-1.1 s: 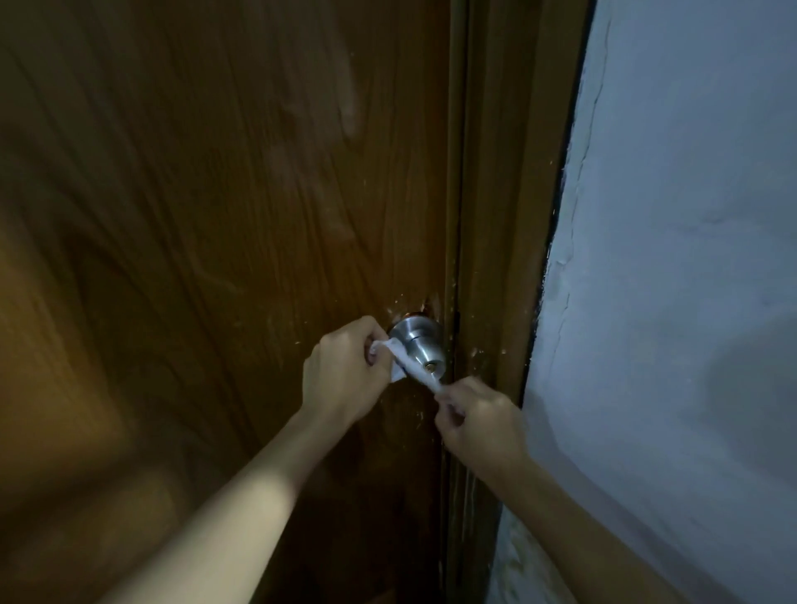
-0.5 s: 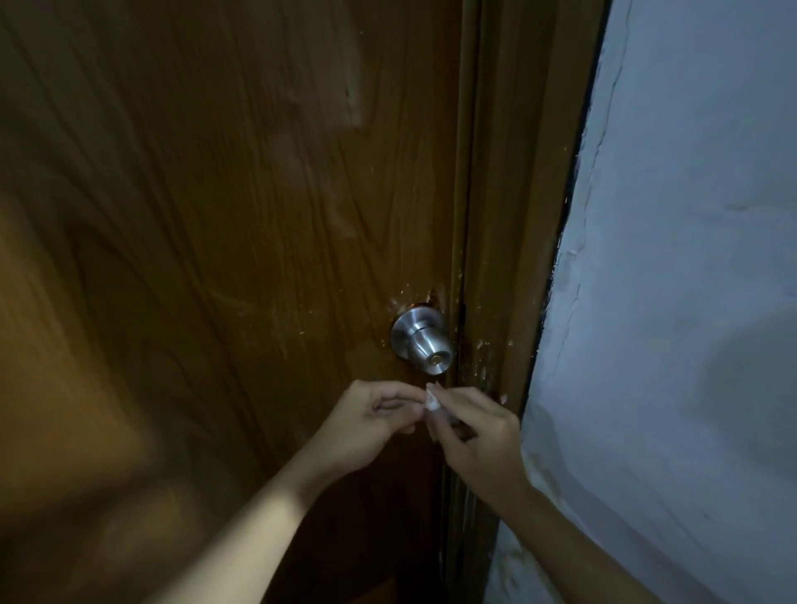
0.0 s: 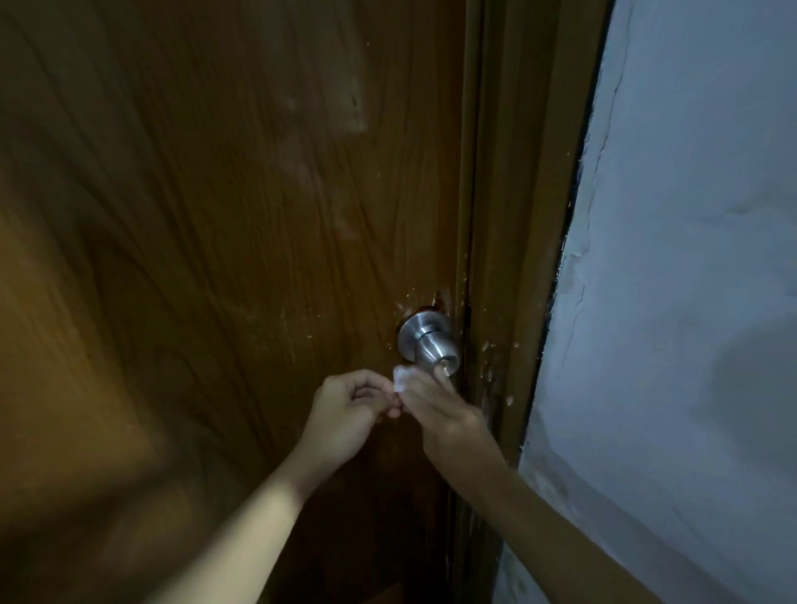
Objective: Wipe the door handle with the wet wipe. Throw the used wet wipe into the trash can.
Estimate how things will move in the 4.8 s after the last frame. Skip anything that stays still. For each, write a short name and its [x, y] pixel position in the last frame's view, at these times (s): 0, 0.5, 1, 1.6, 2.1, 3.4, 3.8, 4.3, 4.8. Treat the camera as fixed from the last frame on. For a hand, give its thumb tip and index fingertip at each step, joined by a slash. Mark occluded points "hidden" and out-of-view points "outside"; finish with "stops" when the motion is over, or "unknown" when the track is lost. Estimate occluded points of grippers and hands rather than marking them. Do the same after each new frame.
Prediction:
white wet wipe: [402, 377] [432, 343] [466, 345] [424, 357] [453, 368] [448, 417] outside hidden hidden
left hand: [391, 394]/[404, 391] [380, 392]/[394, 387] [392, 388]/[405, 384] [367, 399]/[382, 395] [389, 431]/[403, 425] [414, 443]/[424, 431] [516, 580]/[526, 549] unknown
right hand: [422, 406]/[403, 385] [442, 356]/[431, 321] [465, 352]/[462, 327] [436, 400]/[412, 373] [480, 405]/[456, 370] [456, 404]/[440, 390] [547, 591]/[506, 555] unknown

